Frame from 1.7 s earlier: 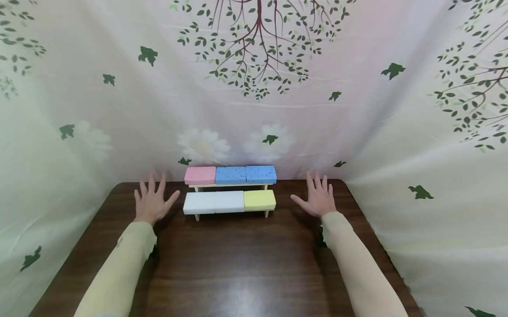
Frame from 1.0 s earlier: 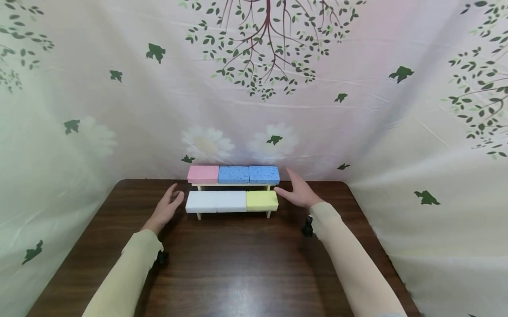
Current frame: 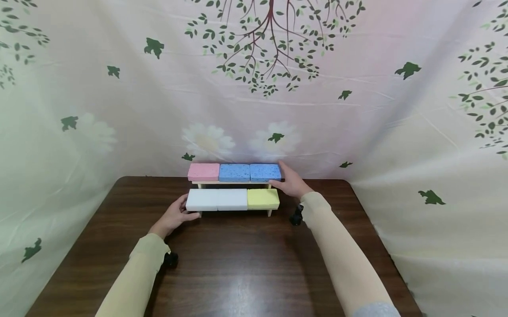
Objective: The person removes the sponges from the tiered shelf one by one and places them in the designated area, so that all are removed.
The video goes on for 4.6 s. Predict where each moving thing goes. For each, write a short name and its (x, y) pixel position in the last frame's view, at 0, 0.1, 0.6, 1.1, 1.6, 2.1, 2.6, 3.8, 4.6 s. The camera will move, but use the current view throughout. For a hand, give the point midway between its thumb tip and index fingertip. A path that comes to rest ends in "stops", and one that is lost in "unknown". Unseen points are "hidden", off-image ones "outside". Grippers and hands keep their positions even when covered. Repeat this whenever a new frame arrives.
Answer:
blue sponge: (265, 172) (266, 171) (266, 171) (270, 171) (283, 171) (294, 173) (297, 185) (296, 203) (296, 202)
right hand: (278, 171) (278, 171) (277, 171) (282, 171) (295, 172) (307, 174) (310, 187) (306, 204) (306, 205)

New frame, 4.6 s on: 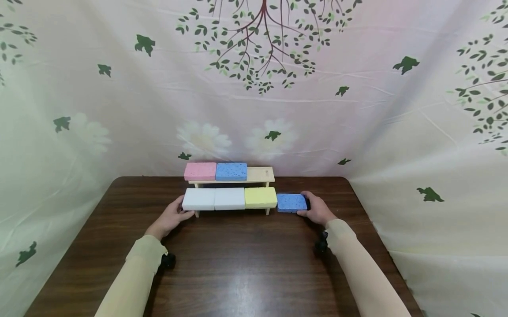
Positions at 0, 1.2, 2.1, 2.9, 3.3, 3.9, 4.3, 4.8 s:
right hand: (304, 203) (296, 181) (269, 172) (251, 171) (247, 171) (244, 170) (245, 170) (252, 172)

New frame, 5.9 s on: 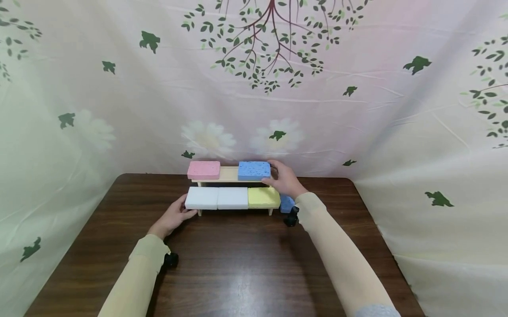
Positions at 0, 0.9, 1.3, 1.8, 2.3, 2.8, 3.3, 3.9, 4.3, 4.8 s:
blue sponge: (254, 170) (264, 172) (270, 172) (280, 173) (288, 176) (294, 179) (299, 181) (314, 190) (322, 194) (327, 197)
right hand: (268, 170) (278, 174) (284, 174) (294, 175) (302, 178) (309, 181) (315, 183) (330, 191) (339, 196) (343, 198)

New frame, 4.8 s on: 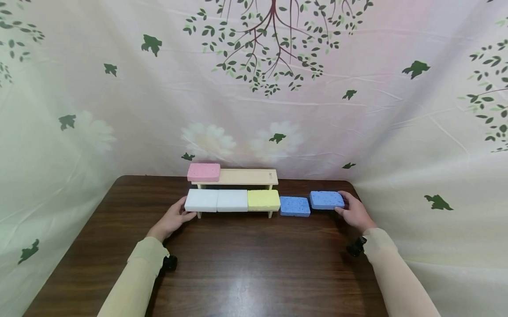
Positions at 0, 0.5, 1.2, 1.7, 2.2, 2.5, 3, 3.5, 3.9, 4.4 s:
right hand: (343, 200) (344, 205) (343, 210) (343, 210) (343, 210) (344, 206) (339, 199) (326, 193) (309, 188) (291, 180)

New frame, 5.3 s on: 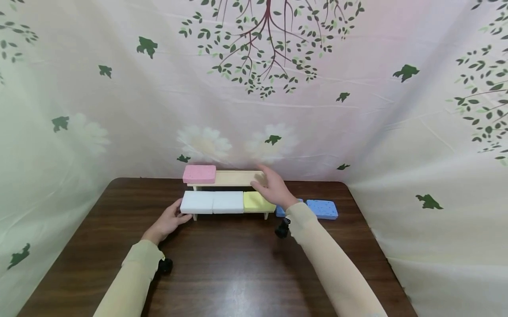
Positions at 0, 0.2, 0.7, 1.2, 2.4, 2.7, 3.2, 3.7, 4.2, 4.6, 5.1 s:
right hand: (257, 174) (252, 175) (241, 175) (232, 176) (215, 176) (213, 175) (211, 175) (210, 175) (211, 175) (214, 175) (220, 175)

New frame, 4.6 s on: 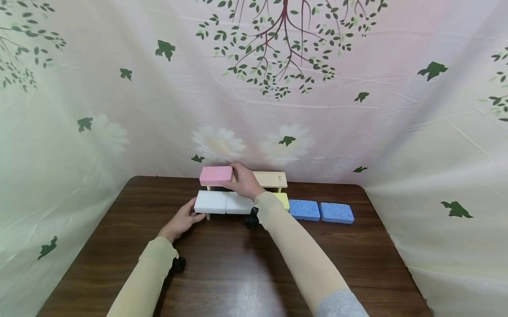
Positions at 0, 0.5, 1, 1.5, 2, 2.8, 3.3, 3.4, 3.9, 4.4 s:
pink sponge: (216, 175) (222, 175) (225, 178) (228, 179) (232, 179) (247, 180) (256, 182) (258, 183) (265, 186) (271, 189)
right hand: (227, 175) (234, 175) (238, 178) (241, 180) (245, 180) (260, 183) (269, 185) (270, 186) (279, 190) (284, 193)

